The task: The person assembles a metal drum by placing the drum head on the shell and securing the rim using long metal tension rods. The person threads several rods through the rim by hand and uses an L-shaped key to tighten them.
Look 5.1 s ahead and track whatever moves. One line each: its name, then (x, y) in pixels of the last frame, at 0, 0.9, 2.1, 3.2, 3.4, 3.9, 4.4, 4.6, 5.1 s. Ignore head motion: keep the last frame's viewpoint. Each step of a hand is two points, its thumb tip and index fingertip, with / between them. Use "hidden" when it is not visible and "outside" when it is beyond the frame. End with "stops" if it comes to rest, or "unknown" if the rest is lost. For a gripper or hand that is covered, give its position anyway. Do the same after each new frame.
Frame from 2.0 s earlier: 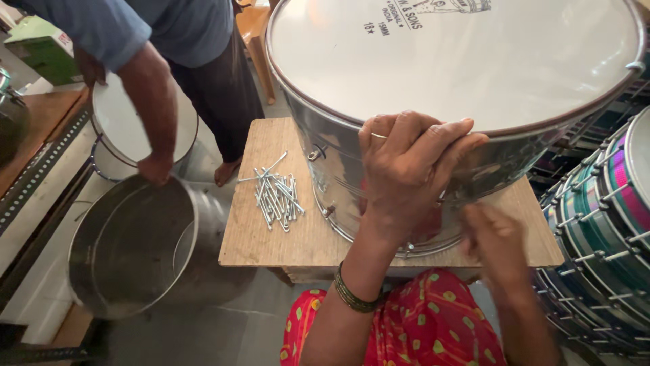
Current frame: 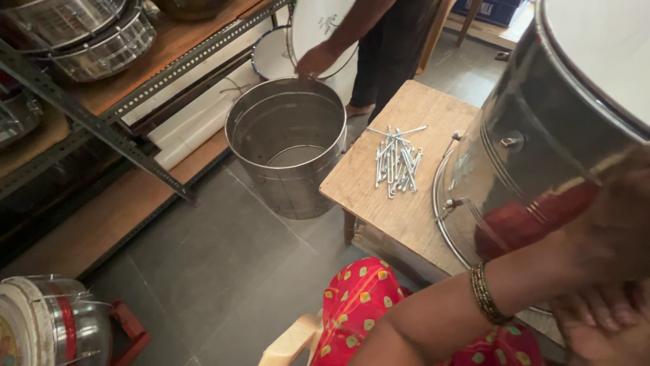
left hand: outside outside outside outside outside outside outside (559, 238)/(568, 211) (404, 209)/(397, 197)
right hand: (646, 287)/(635, 317) outside/(628, 280) (640, 274)/(611, 270) (633, 270)/(615, 287) (632, 272)/(612, 283) (627, 272)/(604, 283) (583, 288)/(568, 291) (589, 302)/(572, 302) (458, 309)/(449, 309)

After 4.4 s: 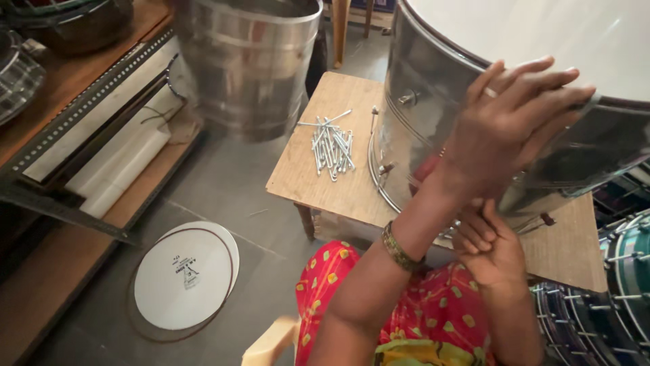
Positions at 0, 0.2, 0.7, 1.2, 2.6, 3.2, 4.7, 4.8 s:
hooked metal tension rod: hidden hidden hidden hidden (385, 232) (436, 209) (494, 85) (493, 89)
left hand: (573, 119)/(580, 91) (460, 166)/(458, 141) (348, 183)/(339, 174) (339, 155)/(345, 139) (373, 207)/(380, 202) (453, 236)/(458, 217) (363, 106)/(365, 103) (367, 103)/(369, 103)
right hand: (493, 203)/(483, 209) (502, 214)/(491, 218) (416, 259)/(409, 261) (388, 256)/(383, 262) (403, 264)/(400, 241) (466, 254)/(451, 252) (542, 91)/(544, 92) (542, 92)/(542, 92)

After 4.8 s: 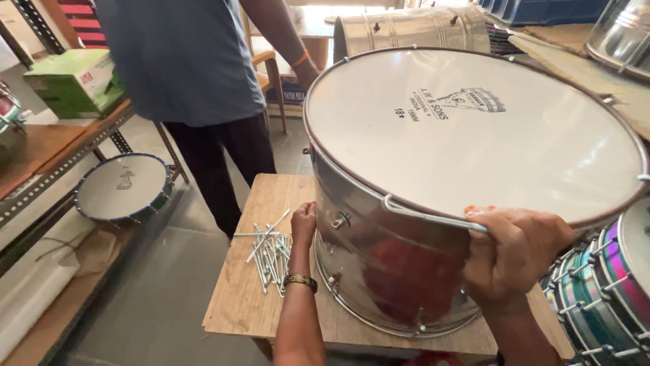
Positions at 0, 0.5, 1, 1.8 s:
large steel drum with white head: (452, 185) (451, 185) (453, 189) (450, 199)
hooked metal tension rod: (434, 216) (437, 214) (483, 213) outside
left hand: (313, 204)/(314, 202) (316, 205)/(315, 207) (317, 214)/(315, 215) (324, 273)/(320, 262)
right hand: (477, 217)/(478, 217) (474, 215)/(475, 217) (517, 216)/(515, 215) outside

